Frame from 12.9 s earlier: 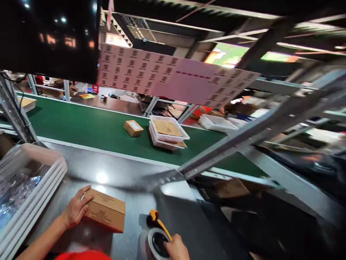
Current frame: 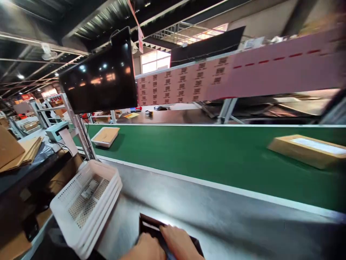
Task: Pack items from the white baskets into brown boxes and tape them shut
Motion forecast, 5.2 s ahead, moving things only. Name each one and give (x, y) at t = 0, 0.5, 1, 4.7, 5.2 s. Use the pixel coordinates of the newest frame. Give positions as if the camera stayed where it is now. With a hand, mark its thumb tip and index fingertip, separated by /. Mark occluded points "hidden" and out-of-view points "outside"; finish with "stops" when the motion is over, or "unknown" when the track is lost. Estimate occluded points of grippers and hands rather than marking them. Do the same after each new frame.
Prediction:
brown cardboard box with flaps: (169, 237) (169, 237) (167, 250) outside (167, 242)
clear plastic bags of items: hidden hidden (167, 249) outside (170, 243)

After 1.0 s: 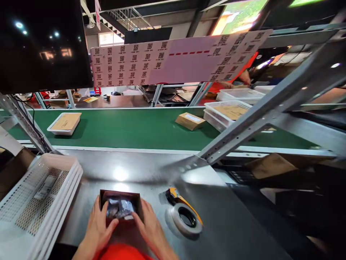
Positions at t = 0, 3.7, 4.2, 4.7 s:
brown cardboard box with flaps: (120, 209) (128, 220) (120, 204) (125, 204)
clear plastic bags of items: (120, 209) (126, 222) (122, 203) hidden
left hand: (111, 216)/(106, 201) (110, 205)/(108, 197) (125, 216)/(116, 214) (113, 204)/(114, 190)

